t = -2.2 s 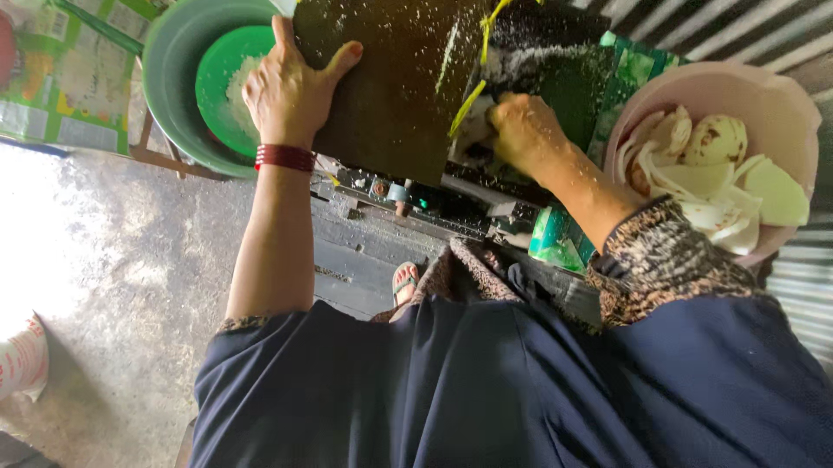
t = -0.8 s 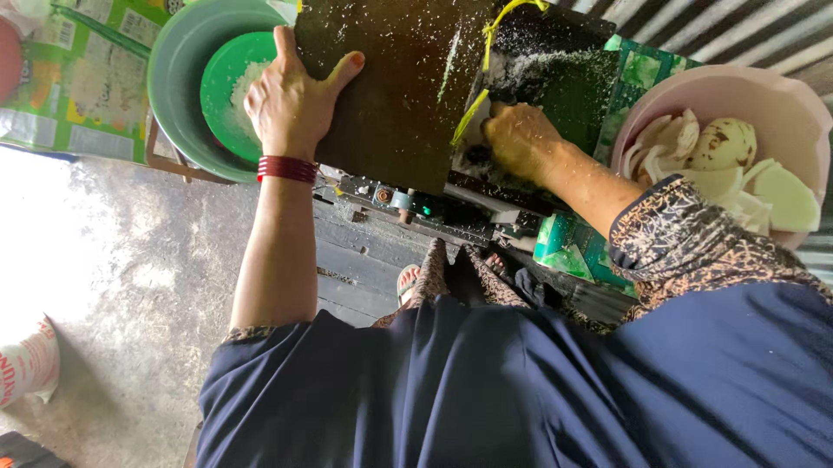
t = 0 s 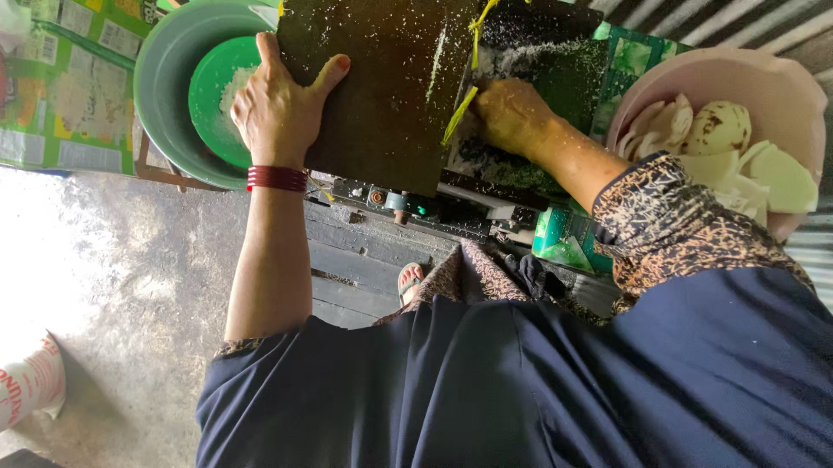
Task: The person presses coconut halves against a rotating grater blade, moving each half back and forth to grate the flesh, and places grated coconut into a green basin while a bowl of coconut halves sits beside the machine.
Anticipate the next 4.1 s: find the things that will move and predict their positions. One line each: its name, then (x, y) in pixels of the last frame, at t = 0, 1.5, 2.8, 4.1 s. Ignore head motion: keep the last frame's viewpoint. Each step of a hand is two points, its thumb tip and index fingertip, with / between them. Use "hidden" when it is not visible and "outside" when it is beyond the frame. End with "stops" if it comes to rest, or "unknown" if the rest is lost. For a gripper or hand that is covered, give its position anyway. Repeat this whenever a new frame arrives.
large curved coconut piece: (703, 170) (669, 126) (502, 110) (483, 106)
right hand: (474, 124)/(482, 115) (673, 128)/(686, 114) (514, 146)/(520, 80) (488, 127)/(488, 62)

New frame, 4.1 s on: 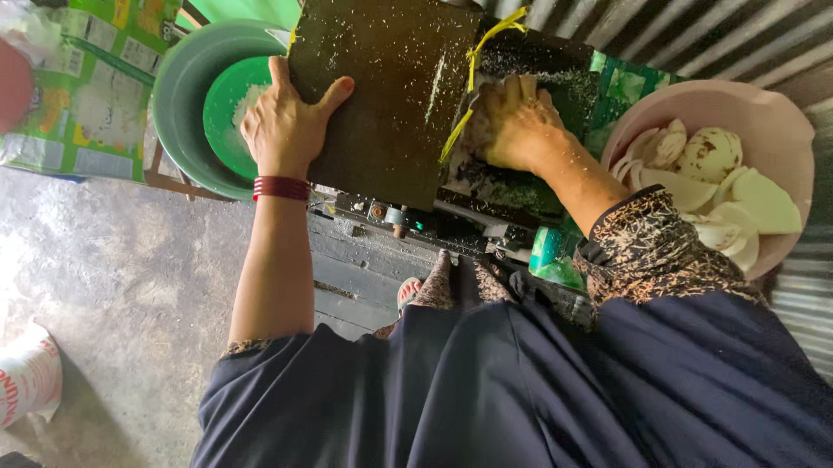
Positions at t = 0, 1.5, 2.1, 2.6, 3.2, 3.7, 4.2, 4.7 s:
large curved coconut piece: (482, 127) (478, 134) (477, 138) (499, 125) (483, 153) (479, 144) stops
right hand: (488, 147)/(489, 86) (490, 168)/(501, 129) (471, 157)/(483, 121) (512, 127)/(515, 124) (496, 181)/(490, 136) (493, 165)/(500, 150) (472, 165)/(481, 132) (504, 151)/(510, 148)

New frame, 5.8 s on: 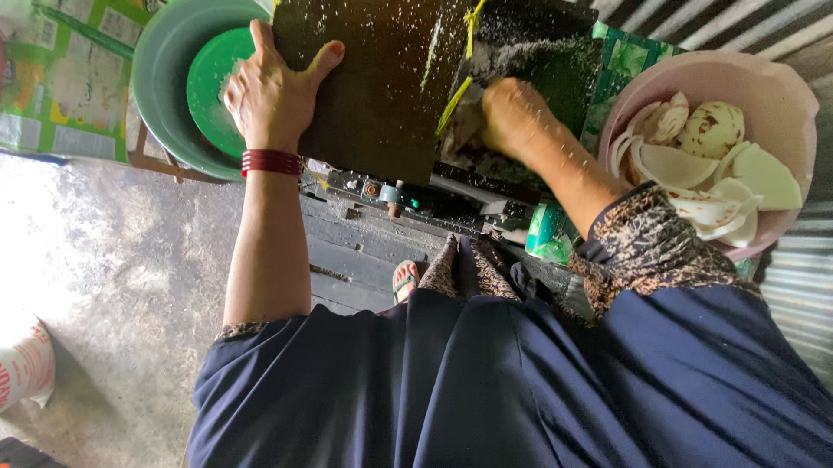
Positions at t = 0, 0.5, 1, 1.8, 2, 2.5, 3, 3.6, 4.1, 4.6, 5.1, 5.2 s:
half-moon coconut piece: (677, 166) (677, 166) (677, 166) (677, 166) (677, 166) (677, 166) (677, 166) (663, 162) (501, 81) (482, 95) (477, 104) (479, 104)
left hand: (343, 47)/(265, 34) (345, 52)/(269, 42) (343, 50)/(265, 42) (346, 48)/(270, 39) (346, 47)/(270, 40) (342, 48)/(268, 39) (316, 62)/(247, 38) (326, 55)/(248, 43) (341, 48)/(268, 42) (346, 48)/(273, 46) stops
right hand: (490, 129)/(501, 123) (471, 133)/(487, 124) (468, 137)/(477, 121) (469, 131)/(478, 118) (465, 124)/(471, 114) (465, 129)/(484, 127) (458, 106)/(461, 102) (687, 150)/(706, 144) (529, 75)/(516, 70) (502, 105)/(516, 96) (496, 123)/(500, 112) (495, 120)/(502, 109)

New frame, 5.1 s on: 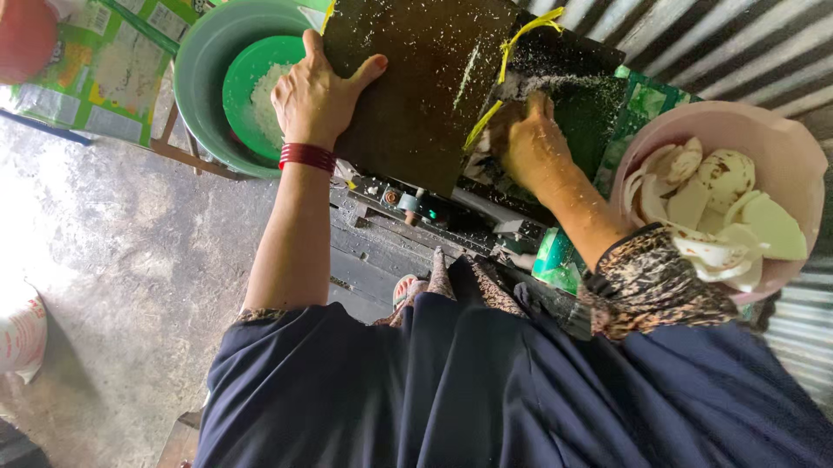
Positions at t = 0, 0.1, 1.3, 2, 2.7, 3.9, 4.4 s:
left hand: (385, 62)/(318, 53) (385, 64)/(318, 53) (401, 52)/(333, 44) (397, 61)/(323, 43) (380, 68)/(312, 50) stops
right hand: (515, 148)/(520, 139) (515, 146)/(523, 137) (512, 139)/(531, 126) (511, 150)/(519, 133) (516, 149)/(522, 142) (498, 151)/(506, 137) (504, 145)/(509, 146)

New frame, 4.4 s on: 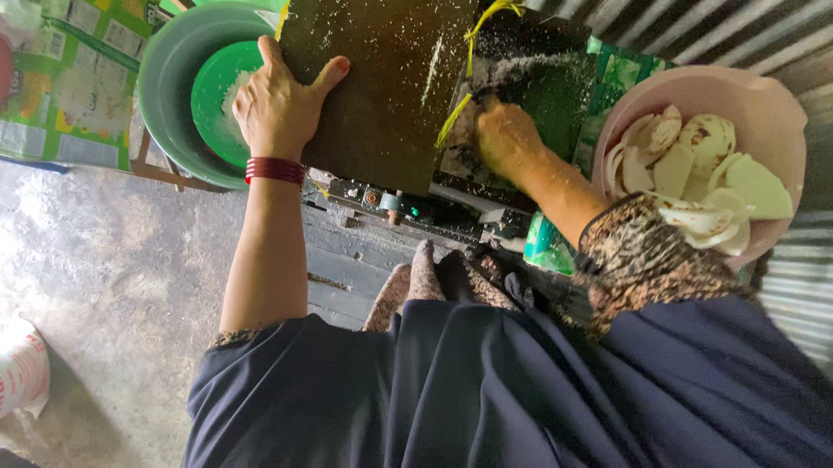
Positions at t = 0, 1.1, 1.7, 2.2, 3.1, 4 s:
brown-flecked coconut piece: (662, 130) (662, 130) (661, 129) (621, 98) (470, 127) (465, 142)
left hand: (347, 64)/(274, 55) (329, 71)/(256, 58) (320, 73)/(251, 65) (335, 66)/(261, 56) (345, 61)/(270, 51) (346, 62)/(269, 52)
right hand: (483, 131)/(488, 131) (450, 138)/(459, 132) (664, 116)/(668, 111) (652, 115)/(645, 50) (487, 143)/(496, 129) (483, 145)/(483, 128)

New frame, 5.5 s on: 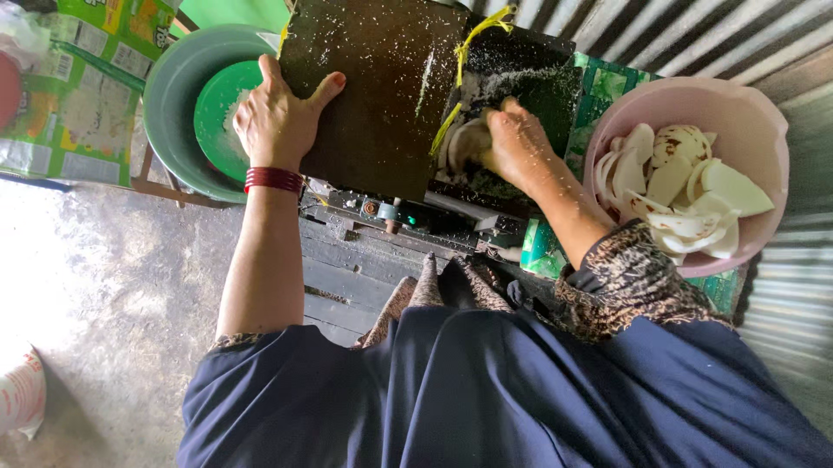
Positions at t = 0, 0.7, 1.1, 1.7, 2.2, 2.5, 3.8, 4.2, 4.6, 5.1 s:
brown-flecked coconut piece: (466, 143) (459, 145) (458, 141) (460, 126) (468, 126) (464, 130) (458, 137) (458, 137) hidden hidden
left hand: (342, 80)/(271, 75) (341, 79)/(270, 74) (341, 80)/(270, 75) (341, 78)/(270, 73) (344, 80)/(273, 71) (344, 80)/(273, 73) (345, 82)/(274, 77) (346, 83)/(273, 79) (340, 84)/(267, 75) (322, 88)/(258, 80)
right hand: (475, 150)/(484, 130) (474, 148)/(483, 139) (472, 150)/(481, 145) (462, 135)/(471, 127) (468, 132)/(490, 126) (464, 125)/(482, 129) (474, 150)/(474, 137) (472, 157)/(471, 143) (462, 148)/(458, 140) (640, 111)/(632, 110)

